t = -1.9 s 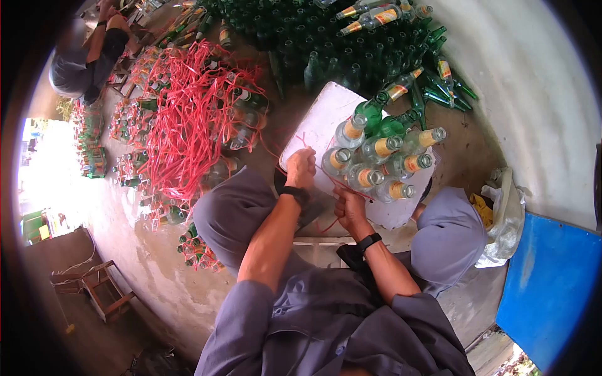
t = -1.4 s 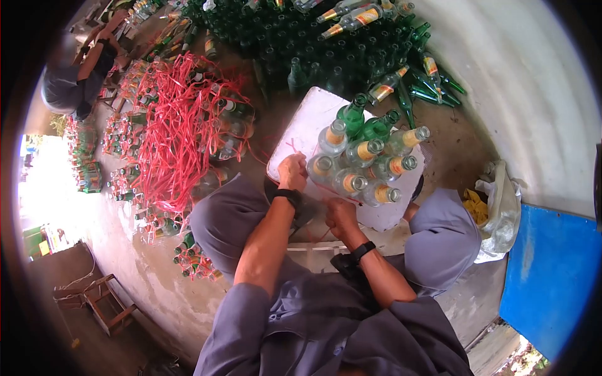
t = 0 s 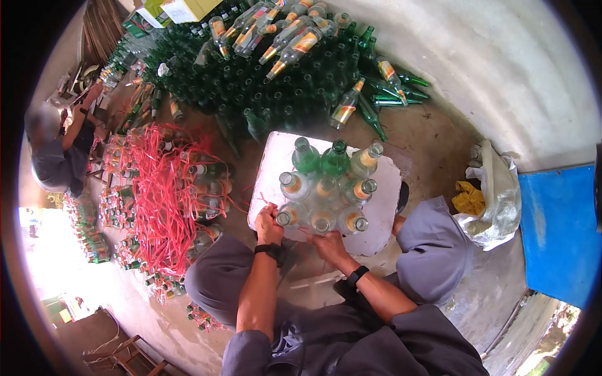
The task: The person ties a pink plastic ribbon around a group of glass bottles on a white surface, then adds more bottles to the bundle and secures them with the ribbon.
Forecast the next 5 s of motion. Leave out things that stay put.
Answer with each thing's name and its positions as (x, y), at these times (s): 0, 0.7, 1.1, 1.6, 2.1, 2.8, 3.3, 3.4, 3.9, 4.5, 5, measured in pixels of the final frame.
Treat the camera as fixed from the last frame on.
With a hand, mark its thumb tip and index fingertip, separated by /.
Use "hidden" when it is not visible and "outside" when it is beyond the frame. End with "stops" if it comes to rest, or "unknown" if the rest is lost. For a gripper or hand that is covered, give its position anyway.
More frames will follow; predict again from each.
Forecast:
left hand: (269, 204)/(273, 208) (268, 199)/(273, 203) (265, 204)/(264, 202) (280, 222)/(281, 210) (284, 222)/(284, 223) (288, 229)/(290, 227) (289, 234)/(291, 227) (285, 222)/(291, 224) (285, 225)/(289, 225) (288, 229)/(291, 232) (290, 230)/(289, 232)
right hand: (310, 235)/(309, 238) (309, 236)/(310, 238) (308, 235)/(310, 237) (307, 236)/(307, 240) (294, 234)/(291, 232) (297, 230)/(296, 230) (298, 228)/(297, 232) (299, 228)/(297, 232) (296, 236)/(292, 240) (283, 241)/(280, 243) (294, 239)/(288, 240)

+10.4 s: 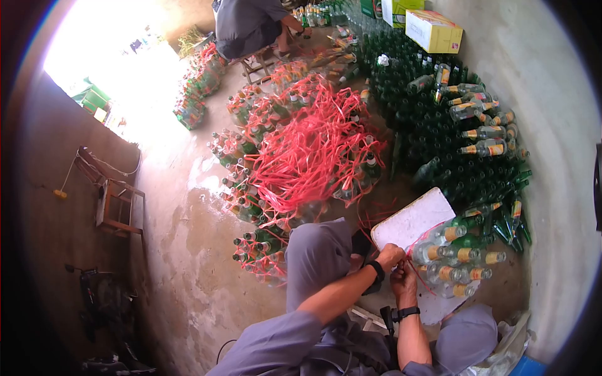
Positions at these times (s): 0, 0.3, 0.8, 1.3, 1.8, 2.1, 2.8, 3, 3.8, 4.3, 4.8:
pink plastic ribbon: (408, 258) (407, 257) (407, 257) (407, 255) (409, 259) (409, 258) (410, 258) (409, 257) (406, 256) (407, 261) (406, 272)
left hand: (399, 264)/(405, 262) (401, 265)/(402, 262) (401, 261)/(400, 250) (404, 253)/(401, 253) (406, 251)/(406, 252) (408, 251)/(408, 253) (408, 250)/(409, 250) (407, 251)/(409, 249) (404, 247)/(405, 248) (408, 251)/(406, 251) (399, 282)/(400, 277)
right hand: (406, 261)/(403, 257) (405, 261)/(403, 257) (405, 260)/(406, 261) (403, 262)/(404, 268) (403, 260)/(403, 262) (404, 261)/(404, 262) (403, 260)/(405, 262) (403, 260)/(405, 262) (399, 270)/(397, 269) (402, 272)/(398, 272) (413, 268)/(412, 268)

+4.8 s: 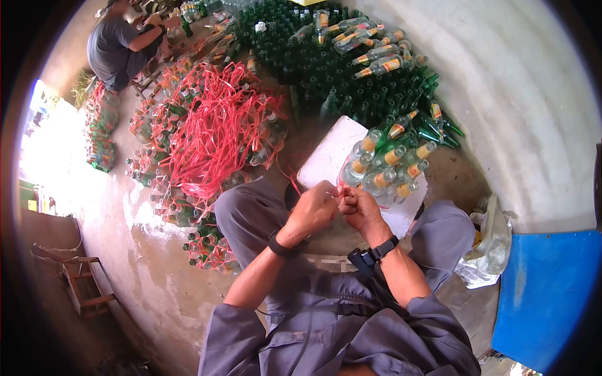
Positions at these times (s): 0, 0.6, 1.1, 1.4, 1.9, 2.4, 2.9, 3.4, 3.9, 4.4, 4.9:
pink plastic ribbon: (339, 193) (341, 197) (353, 199) (351, 188) (351, 166) (357, 165) (359, 166) (363, 168) (363, 172) (362, 175) (361, 180)
left hand: (334, 201)/(334, 198) (336, 209)/(337, 207) (343, 209)/(342, 216) (349, 190)/(350, 198) (352, 171)/(356, 177) (357, 173)/(361, 180) (358, 173)/(361, 179) (361, 178)/(362, 184) (362, 181)/(363, 188) (364, 183)/(364, 189) (363, 198)/(364, 200)
right hand: (345, 187)/(345, 188) (350, 185)/(347, 186) (357, 177)/(359, 185) (354, 163)/(357, 171) (360, 158)/(357, 157) (365, 161)/(367, 159) (370, 162)/(372, 160) (372, 161)/(373, 156) (372, 162)/(368, 150) (367, 167)/(368, 153) (361, 162)/(366, 154)

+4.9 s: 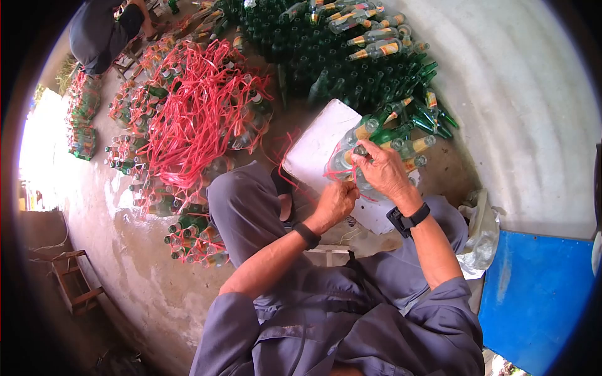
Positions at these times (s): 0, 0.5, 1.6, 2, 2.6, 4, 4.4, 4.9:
pink plastic ribbon: (354, 175) (333, 158) (348, 160) (340, 158) (348, 161) (346, 161) (315, 142) (314, 144)
left hand: (355, 193)/(355, 195) (317, 157)/(319, 165) (340, 157)/(343, 165) (318, 124)/(319, 133) (338, 154)/(335, 166) (358, 161)/(353, 148) stops
right hand: (356, 156)/(362, 147) (353, 156)/(359, 144) (357, 159)/(363, 148) (359, 160)/(362, 146) (356, 160)/(364, 151) (408, 164)/(420, 164) (416, 174)/(426, 172) (420, 182)/(426, 178)

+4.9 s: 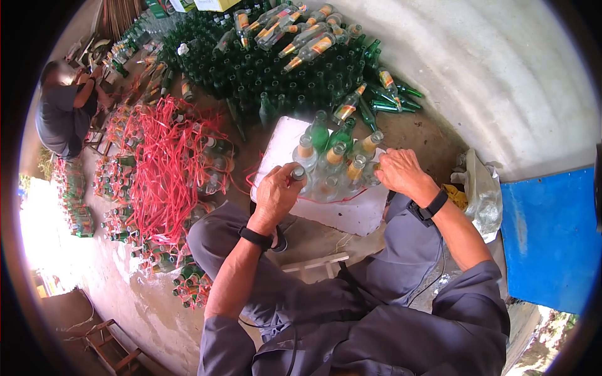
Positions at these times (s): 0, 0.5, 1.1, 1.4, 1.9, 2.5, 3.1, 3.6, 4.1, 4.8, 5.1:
pink plastic ribbon: (256, 179) (252, 185) (250, 180) (249, 180) (249, 181) (247, 185) (247, 181) (246, 182) (243, 180) (245, 179) (248, 181)
right hand: (381, 176)/(388, 169) (353, 175)/(358, 159) (359, 211)/(370, 207) (355, 204)/(369, 197) (349, 198)/(370, 189) (332, 159)/(347, 155) (351, 157)/(364, 154) (346, 159)/(364, 157) (328, 151)/(338, 139) (296, 143)/(310, 146) (297, 145)/(312, 146)

